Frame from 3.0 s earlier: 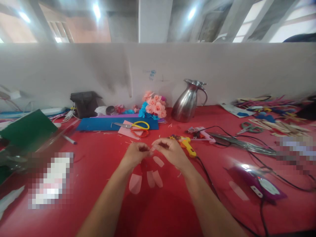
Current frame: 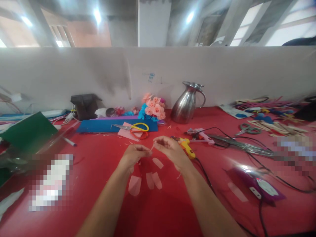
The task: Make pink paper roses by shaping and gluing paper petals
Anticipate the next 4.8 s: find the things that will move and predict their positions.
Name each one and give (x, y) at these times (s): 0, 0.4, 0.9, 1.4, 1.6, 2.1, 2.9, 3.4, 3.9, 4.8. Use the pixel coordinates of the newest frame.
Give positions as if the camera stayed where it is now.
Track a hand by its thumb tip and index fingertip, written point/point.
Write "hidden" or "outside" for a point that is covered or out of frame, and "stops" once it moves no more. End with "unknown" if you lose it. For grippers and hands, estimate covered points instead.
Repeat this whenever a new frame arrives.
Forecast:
thin rolled pink paper rose core: (153, 147) (153, 144) (153, 142) (155, 141) (155, 141) (153, 139) (153, 140) (153, 138) (143, 135) (146, 138)
left hand: (151, 153)/(150, 152) (153, 150)/(151, 150) (154, 149)/(152, 149) (156, 149)/(154, 148) (155, 149)/(154, 149) (155, 148)/(154, 149) (155, 148)/(154, 148) (154, 147)/(153, 148) (151, 144)/(150, 142) (147, 148)/(147, 148)
right hand: (155, 144)/(155, 142) (153, 148)/(152, 149) (153, 147)/(152, 148) (154, 144)/(154, 146) (155, 143)/(154, 144) (154, 145)/(153, 144) (153, 145)/(153, 145) (155, 144)/(154, 142) (152, 145)/(153, 145) (148, 149)/(148, 149)

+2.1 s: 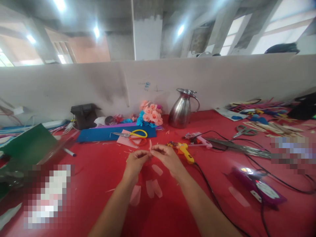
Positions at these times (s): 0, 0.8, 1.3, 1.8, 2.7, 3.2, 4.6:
thin rolled pink paper rose core: (151, 145) (150, 146) (150, 145) (140, 142) (144, 145) (140, 144) (135, 148)
left hand: (152, 154)/(152, 155) (152, 155)/(152, 155) (152, 154)/(151, 154) (148, 150)/(147, 149) (145, 155)/(145, 155) (144, 157)/(142, 156) (143, 158)/(144, 156)
right hand: (152, 151)/(150, 151) (151, 152)/(151, 152) (152, 150)/(152, 148) (149, 151)/(150, 152) (146, 155)/(146, 156) (144, 156)/(145, 157) (144, 157)/(143, 162)

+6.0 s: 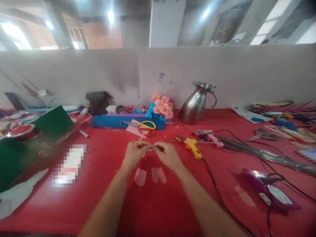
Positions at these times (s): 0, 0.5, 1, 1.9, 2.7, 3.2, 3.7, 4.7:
thin rolled pink paper rose core: (142, 138) (141, 138) (138, 138) (135, 138) (144, 141) (154, 154) (152, 153) (137, 137)
pink paper petal: (162, 159) (162, 159) (162, 159) (162, 159) (163, 157) (160, 156) (160, 156) (153, 146)
left hand: (152, 146)/(153, 145) (150, 144)/(152, 146) (147, 142)/(148, 144) (144, 141)/(144, 143) (147, 146)/(149, 148) (153, 166)/(157, 165) (148, 165)/(151, 163) (150, 144)/(147, 144)
right hand: (153, 147)/(150, 149) (153, 145)/(150, 149) (153, 144)/(152, 148) (160, 145)/(157, 146) (162, 155)/(165, 157) (161, 157)/(158, 156) (163, 156)/(158, 153) (152, 149)/(154, 149)

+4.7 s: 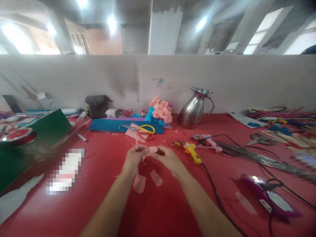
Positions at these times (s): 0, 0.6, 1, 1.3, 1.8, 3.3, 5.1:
thin rolled pink paper rose core: (137, 142) (143, 143) (144, 144) (145, 145) (146, 146) (147, 147) (145, 143)
yellow hot glue gun: (191, 151) (191, 151) (191, 151) (191, 151) (190, 149) (172, 158) (189, 155)
pink paper petal: (153, 151) (152, 156) (154, 158) (155, 158) (153, 160) (151, 158) (152, 155)
left hand: (150, 149)/(146, 149) (155, 151)/(153, 149) (154, 153)/(153, 152) (152, 154)/(151, 155) (150, 155)/(150, 156) (149, 158)/(152, 159) (148, 151)/(152, 149)
right hand: (152, 154)/(154, 154) (154, 157)/(152, 157) (155, 158)/(154, 158) (162, 152)/(161, 152) (189, 156)/(189, 155) (167, 162)/(169, 167) (185, 149)/(189, 151)

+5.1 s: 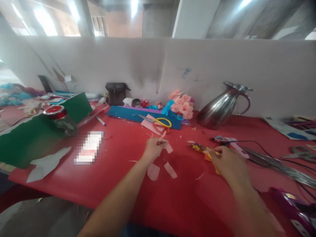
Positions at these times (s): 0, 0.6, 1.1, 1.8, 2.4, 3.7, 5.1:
thin rolled pink paper rose core: (162, 136) (171, 142) (167, 134) (174, 138) (179, 146) (176, 142) (176, 143)
yellow hot glue gun: (210, 155) (216, 160) stops
pink paper petal: (168, 148) (174, 155) (180, 146) (185, 141) (183, 141) stops
left hand: (165, 144)/(169, 143) (170, 151)/(171, 144) (167, 139)/(169, 145) (174, 144)/(173, 146) (179, 150)/(176, 152) (178, 146)/(173, 147) (178, 146)/(175, 147)
right hand: (206, 148)/(210, 151) (173, 151)/(170, 150) (182, 142)/(180, 145) (188, 137)/(185, 139) (186, 138)/(184, 139) (184, 138)/(181, 140) (183, 141)/(184, 139)

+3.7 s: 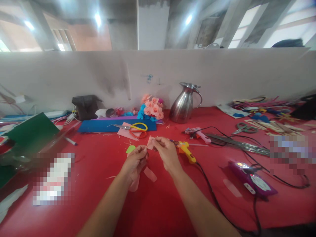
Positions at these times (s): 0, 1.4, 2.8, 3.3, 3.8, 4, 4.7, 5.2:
thin rolled pink paper rose core: (148, 145) (147, 146) (147, 152) (148, 152) (146, 149) stops
right hand: (153, 139)/(152, 141) (152, 142)/(154, 140) (149, 144)/(151, 138) stops

